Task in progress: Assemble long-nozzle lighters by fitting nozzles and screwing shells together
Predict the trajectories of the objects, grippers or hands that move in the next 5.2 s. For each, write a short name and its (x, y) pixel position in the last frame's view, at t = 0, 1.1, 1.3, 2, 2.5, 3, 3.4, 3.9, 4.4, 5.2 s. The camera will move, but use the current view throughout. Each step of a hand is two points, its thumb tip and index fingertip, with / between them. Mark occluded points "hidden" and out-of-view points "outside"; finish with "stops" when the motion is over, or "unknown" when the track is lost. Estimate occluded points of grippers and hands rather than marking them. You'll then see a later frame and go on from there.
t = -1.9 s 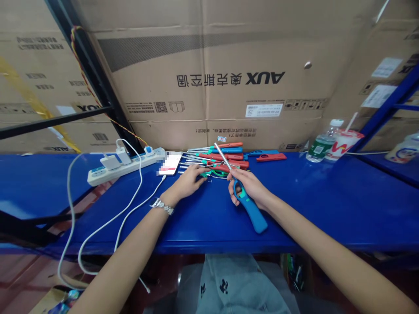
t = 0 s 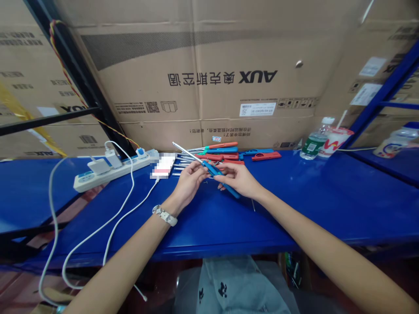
blue long-nozzle lighter: (218, 175) (215, 158) (215, 159) (217, 160) (220, 163) (222, 166) (231, 159) (264, 158) (259, 149) hidden
blue lighter shell half: hidden hidden hidden (216, 147) (223, 141) (230, 152) (230, 155) (267, 156) (261, 147) hidden
left hand: (210, 168)/(208, 164) (208, 158)/(206, 159) (206, 158)/(205, 158) (208, 157)/(207, 158) (205, 155)/(202, 156) (207, 151)/(204, 148) (225, 154)/(221, 151) (256, 148)/(250, 148) (255, 157)/(257, 149) (248, 153)/(252, 152)
right hand: (213, 179)/(213, 169) (217, 158)/(219, 164) (217, 155)/(221, 161) (221, 152)/(212, 150) (225, 147)/(219, 148) (227, 157)/(222, 159) (230, 163)/(222, 158) (261, 164)/(260, 153) (264, 151)/(258, 145) (257, 167)/(250, 162)

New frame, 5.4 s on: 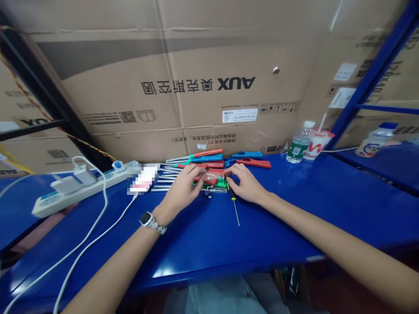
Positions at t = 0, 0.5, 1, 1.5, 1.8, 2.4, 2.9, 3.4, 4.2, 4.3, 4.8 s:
red long-nozzle lighter: hidden (200, 166) (197, 160) (194, 198) (194, 210) (196, 211) (201, 210) stops
black and yellow screwdriver: (233, 197) (233, 197) (233, 197) (233, 197) (233, 197) (233, 197) (233, 197) (235, 183) (217, 178) stops
left hand: (204, 176)/(209, 176) (184, 189)/(188, 189) (183, 186)/(186, 188) (203, 200)/(202, 181) (208, 214)/(205, 207) (205, 215)/(201, 210) (213, 217)/(209, 206) (220, 218)/(215, 205) (214, 214)/(210, 209) stops
right hand: (228, 178)/(223, 178) (197, 170)/(201, 170) (206, 152)/(209, 160) (218, 187)/(213, 190) (213, 206)/(207, 205) (210, 203)/(207, 199) (231, 189)/(237, 188) (229, 181)/(236, 193) (208, 186)/(215, 185) (207, 189)/(214, 187) (202, 193)/(215, 187)

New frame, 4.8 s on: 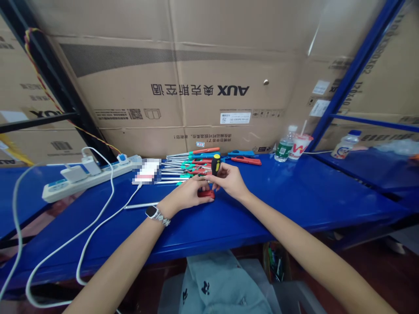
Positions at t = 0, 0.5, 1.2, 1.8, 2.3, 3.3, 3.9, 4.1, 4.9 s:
red long-nozzle lighter: (202, 194) (201, 195) (194, 196) stops
left hand: (212, 199)/(210, 195) (213, 197)/(210, 189) (221, 158)/(212, 156) (217, 160)/(216, 153) (218, 159)/(218, 162) (218, 157)/(216, 158) (220, 161)/(211, 157) (216, 157)/(217, 154) (219, 158)/(210, 156)

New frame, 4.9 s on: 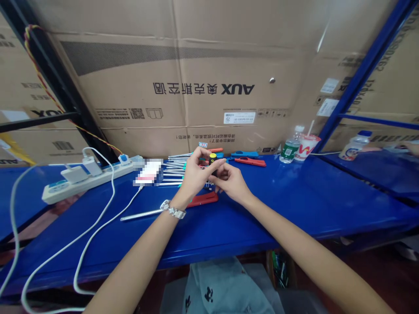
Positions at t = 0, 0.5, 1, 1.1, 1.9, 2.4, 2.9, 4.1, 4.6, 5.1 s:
red long-nozzle lighter: (198, 201) (198, 201) (198, 201) (198, 201) (198, 201) (198, 201) (198, 201) (205, 202) (208, 181) (219, 191)
black and yellow screwdriver: (213, 167) (214, 167) (215, 166) (217, 167) (215, 166) (212, 167) (218, 167) (237, 192) (232, 184) (232, 184)
left hand: (224, 160)/(214, 158) (224, 159)/(215, 159) (222, 160)/(214, 157) (215, 158)/(212, 159) (215, 178)/(215, 168) (223, 159)/(211, 155) (215, 162)/(212, 163) (215, 193)/(215, 197) (217, 173)/(216, 176) (201, 165)/(200, 172)
right hand: (206, 178)/(215, 176) (206, 175)/(216, 175) (207, 176)/(217, 176) (209, 176)/(215, 176) (212, 174)/(210, 175) (209, 179)/(217, 178) (212, 177)/(212, 176) (227, 188)/(229, 185) (212, 180)/(210, 178) (207, 163)/(205, 165)

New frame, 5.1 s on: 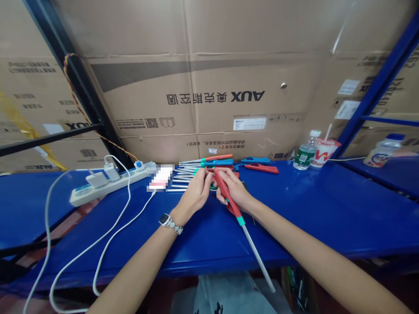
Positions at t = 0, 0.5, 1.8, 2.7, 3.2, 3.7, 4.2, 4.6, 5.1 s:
red long-nozzle lighter: (230, 200) (227, 208) (233, 200) (216, 188) (225, 215) (231, 217) stops
small green nozzle collar: (241, 222) (235, 229) (236, 215) (202, 176) (211, 188) (210, 179) (204, 172) (198, 159) (194, 159)
left hand: (211, 172)/(211, 179) (214, 178)/(212, 185) (204, 190)/(206, 193) (201, 170)/(199, 182) (205, 171)/(204, 179) (211, 173)/(211, 183) (204, 162)/(206, 169) (195, 150)/(199, 156) (197, 153)/(197, 155)
right hand: (217, 170)/(216, 172) (215, 175)/(215, 178) (230, 167)/(233, 171) (215, 179)/(217, 193) (206, 188)/(207, 198) (206, 181)/(208, 192) (210, 182)/(209, 193) (210, 181)/(213, 193) (211, 182)/(213, 194)

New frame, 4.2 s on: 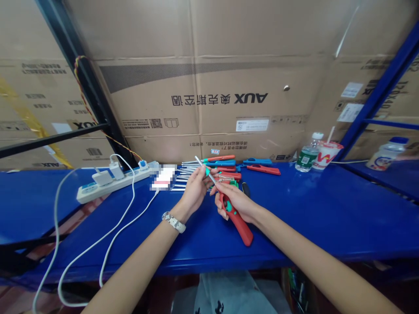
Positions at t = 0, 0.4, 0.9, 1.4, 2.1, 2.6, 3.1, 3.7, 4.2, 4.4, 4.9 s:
red long-nozzle lighter: (234, 215) (235, 218) (236, 217) (235, 222) (236, 225) (237, 224) (237, 221) (235, 219) (224, 198) (223, 194) (220, 190)
small green nozzle collar: (208, 172) (202, 160) (198, 160) (197, 163) (196, 164) (193, 162) hidden hidden hidden hidden hidden
left hand: (208, 162)/(209, 170) (198, 150)/(203, 156) (201, 153)/(201, 155) (200, 156)/(196, 163) (197, 159)/(194, 169) (191, 151)/(197, 161) (196, 181)/(200, 175) (192, 179)/(196, 174) (208, 166)/(207, 170) (214, 178)/(215, 177) (216, 178)/(217, 178)
right hand: (213, 182)/(212, 193) (213, 181)/(216, 193) (214, 182)/(216, 194) (212, 186)/(213, 197) (211, 188)/(213, 198) (212, 188)/(215, 198) (215, 184)/(217, 193) (212, 185)/(214, 195) (211, 191)/(209, 193) (214, 187)/(213, 191) (213, 187)/(211, 180)

